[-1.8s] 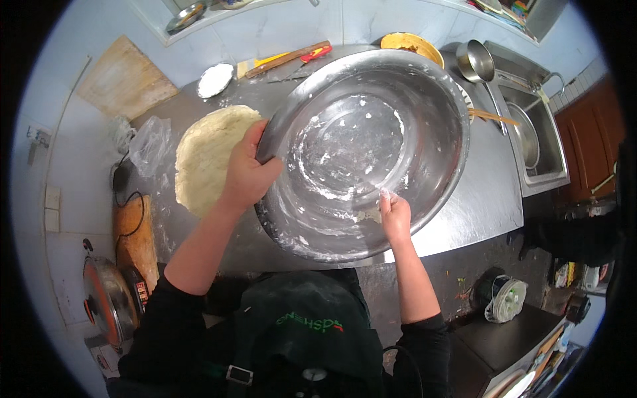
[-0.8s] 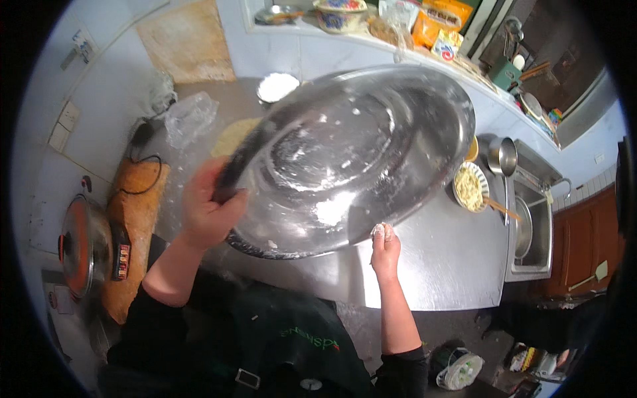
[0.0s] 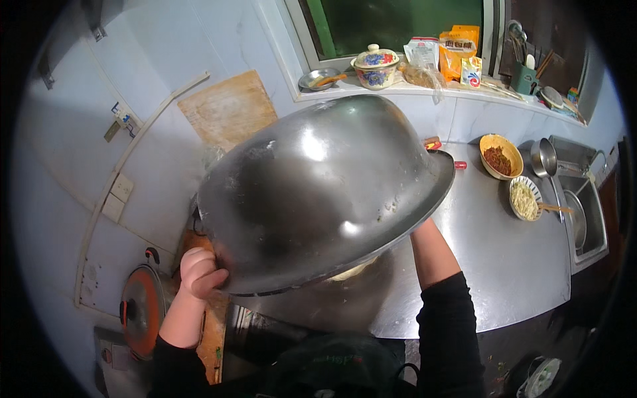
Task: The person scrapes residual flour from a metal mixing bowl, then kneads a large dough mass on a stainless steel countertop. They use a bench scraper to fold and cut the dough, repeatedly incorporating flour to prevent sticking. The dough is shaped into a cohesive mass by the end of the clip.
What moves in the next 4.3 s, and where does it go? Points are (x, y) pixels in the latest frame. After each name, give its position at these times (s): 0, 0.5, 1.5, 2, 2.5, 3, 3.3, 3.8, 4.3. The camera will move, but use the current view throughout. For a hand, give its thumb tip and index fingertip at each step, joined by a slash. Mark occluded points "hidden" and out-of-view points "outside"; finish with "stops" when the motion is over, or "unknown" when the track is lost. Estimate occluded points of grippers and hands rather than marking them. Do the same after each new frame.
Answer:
large steel mixing bowl: (320, 197) (286, 169) (223, 350) (261, 335) (282, 312) hidden hidden hidden hidden
left hand: (222, 274)/(206, 282) (195, 252)/(187, 255) (234, 392)/(225, 393) (262, 340)/(255, 340) (268, 311)/(261, 314) (281, 319)/(276, 320) (273, 321)/(272, 320) (255, 337)/(255, 333) (246, 314)/(245, 308)
right hand: (378, 169)/(385, 154) (374, 168)/(381, 158) (343, 203)/(340, 204) (334, 201)/(331, 198) (347, 194)/(348, 195) (329, 197)/(329, 199) (348, 186)/(347, 185) (332, 189)/(329, 189) (339, 197)/(334, 198)

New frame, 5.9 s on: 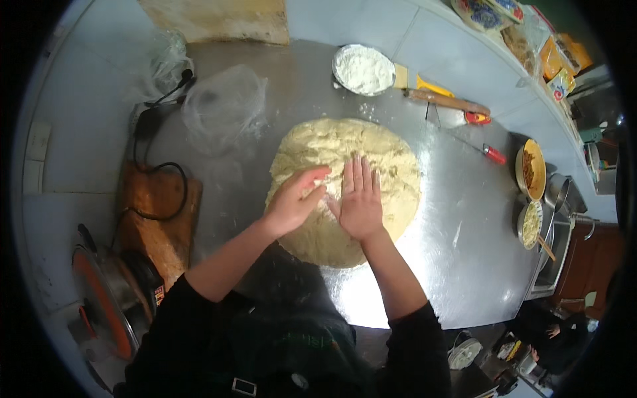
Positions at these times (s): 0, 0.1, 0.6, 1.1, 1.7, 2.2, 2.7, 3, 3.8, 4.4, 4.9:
left hand: (323, 189)/(327, 171) (325, 179)/(330, 163) (326, 177)/(333, 168) (322, 188)/(328, 161) (343, 191)/(345, 168) (369, 210)/(376, 197) (330, 213)/(339, 202) (320, 243)/(326, 216) (342, 145)/(338, 129) (308, 251)/(322, 224) (335, 228)/(342, 197)
right hand: (328, 196)/(351, 161) (326, 195)/(349, 158) (328, 218)/(334, 193) (329, 210)/(341, 172) (408, 183)/(371, 161) (409, 192)/(364, 174) (435, 191)/(409, 169) (408, 184)/(421, 159) (380, 130)/(371, 138) (351, 250)/(352, 214) (341, 238)/(352, 204)

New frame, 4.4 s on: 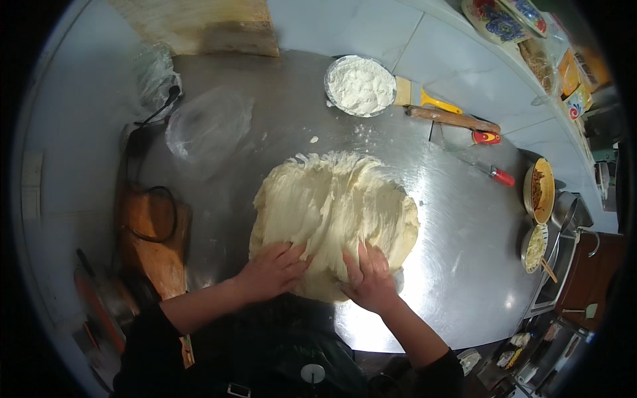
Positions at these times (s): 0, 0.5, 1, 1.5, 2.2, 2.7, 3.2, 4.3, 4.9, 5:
large dough mass: (334, 224) (334, 223) (335, 225) (334, 227) (336, 222) (337, 223) (337, 223) (319, 220) (336, 226) (337, 226)
scraper with red and yellow handle: (470, 135) (470, 135) (470, 135) (470, 135) (470, 135) (470, 135) (466, 151) (332, 161) (479, 236) (470, 241)
left hand: (295, 284)/(310, 259) (324, 263)/(332, 231) (297, 244)/(290, 198) (310, 257)/(303, 220) (305, 275)/(311, 247) (337, 228)/(346, 198) (344, 230)/(352, 202) (366, 248)/(369, 219) (374, 169)/(368, 158) (378, 188)/(372, 170)
right hand: (340, 284)/(341, 251) (331, 270)/(343, 238) (369, 260)/(397, 228) (330, 266)/(361, 231) (314, 291)/(324, 261) (472, 176)/(474, 158) (482, 161)/(481, 150) (356, 173)/(355, 162) (490, 252)/(486, 250) (483, 251)/(480, 254)

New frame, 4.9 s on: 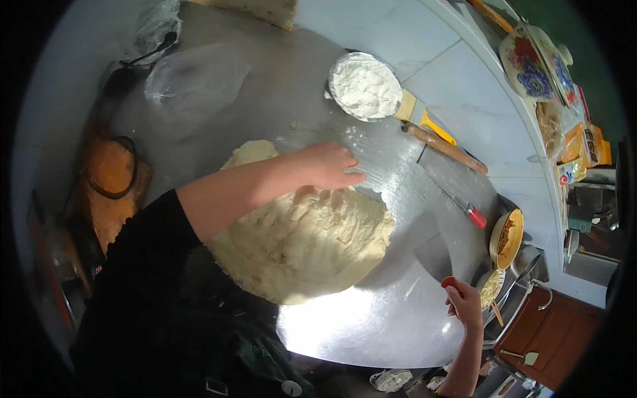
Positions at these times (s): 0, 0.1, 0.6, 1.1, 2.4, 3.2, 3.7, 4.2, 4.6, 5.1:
large dough mass: (301, 227) (301, 227) (286, 233) (282, 241) (263, 247) (281, 243) (279, 245) (279, 245) (279, 245) (273, 237)
scraper with red and yellow handle: (443, 272) (433, 273) (356, 198) (362, 244) (333, 276) (335, 166) (310, 227) (370, 222) (365, 212) (278, 172)
small dough scrap: (294, 125) (294, 125) (294, 125) (294, 125) (294, 125) (294, 125) (294, 125) (265, 115) (268, 111) hidden
left hand: (357, 179)/(353, 165) (355, 199)/(353, 178) (318, 254)/(324, 237) (288, 293)/(304, 265) (285, 333)/(309, 325) (223, 275)/(230, 254) (194, 185)/(196, 163) (256, 114)/(257, 111) (260, 115)/(258, 113) (240, 221)/(220, 179)
right hand: (449, 288)/(445, 286) (442, 286)/(437, 287) (357, 215)/(356, 213) (391, 267)/(391, 247) (348, 295)/(347, 276) (353, 169)/(357, 178) (357, 251)/(338, 234) (392, 252)/(391, 234) (390, 232)/(388, 222) (283, 180)/(284, 179)

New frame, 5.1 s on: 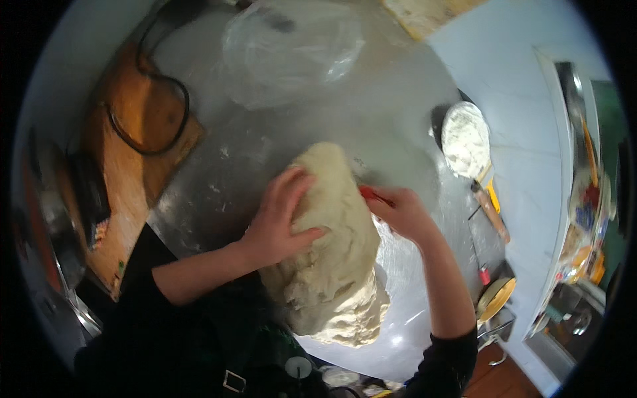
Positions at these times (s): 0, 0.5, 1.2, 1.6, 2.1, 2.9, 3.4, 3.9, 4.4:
large dough mass: (328, 247) (324, 271) (314, 273) (297, 288) (318, 297) (304, 298) (315, 295) (315, 296) (310, 289)
scraper with red and yellow handle: (364, 190) (328, 306) (356, 213) (287, 270) (425, 292) (297, 271) (423, 311) (415, 318) (415, 318)
left hand: (314, 233)/(310, 184) (322, 242)/(327, 208) (285, 306)/(296, 284) (229, 307)/(235, 300) (329, 311)/(344, 271) (262, 337)/(280, 326) (328, 289)/(334, 255) (307, 333)/(322, 299) (311, 333)/(332, 299)
right hand: (370, 203)/(365, 198) (369, 329)/(366, 314) (371, 233)/(371, 233) (326, 304)/(308, 280) (428, 317)/(431, 306) (329, 302)/(320, 279) (415, 333)/(414, 325) (471, 262)/(475, 258) (495, 194)/(497, 199)

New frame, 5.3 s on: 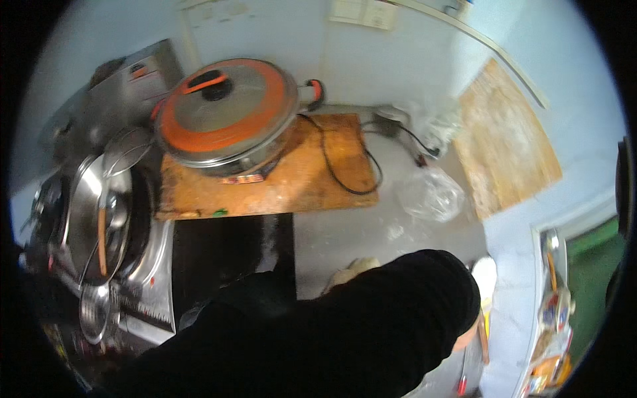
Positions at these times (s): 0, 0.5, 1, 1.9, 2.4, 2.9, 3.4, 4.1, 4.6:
large dough mass: (350, 273) (350, 273) (350, 273) (351, 327) (408, 305) (417, 305) (416, 305) (420, 302) (420, 298)
scraper with red and yellow handle: (402, 397) (402, 397) (402, 397) (402, 397) (402, 397) (405, 395) (373, 390) (387, 317) (381, 363)
clear plastic bag: (432, 195) (432, 195) (428, 199) (395, 179) stops
left hand: (426, 355)/(436, 351) (417, 304)/(429, 300) (407, 188)/(411, 176) (329, 294)/(315, 283) (403, 270)/(401, 279) (371, 290)/(379, 281) (396, 321)/(426, 316) (424, 301)/(447, 303) (400, 323)/(410, 333)
right hand: (372, 377)/(381, 369) (344, 390)/(372, 394) (336, 383)/(342, 385) (353, 378)/(349, 362) (426, 350)/(412, 333) outside outside/(377, 396) (383, 339)/(375, 336) (375, 374)/(377, 372)

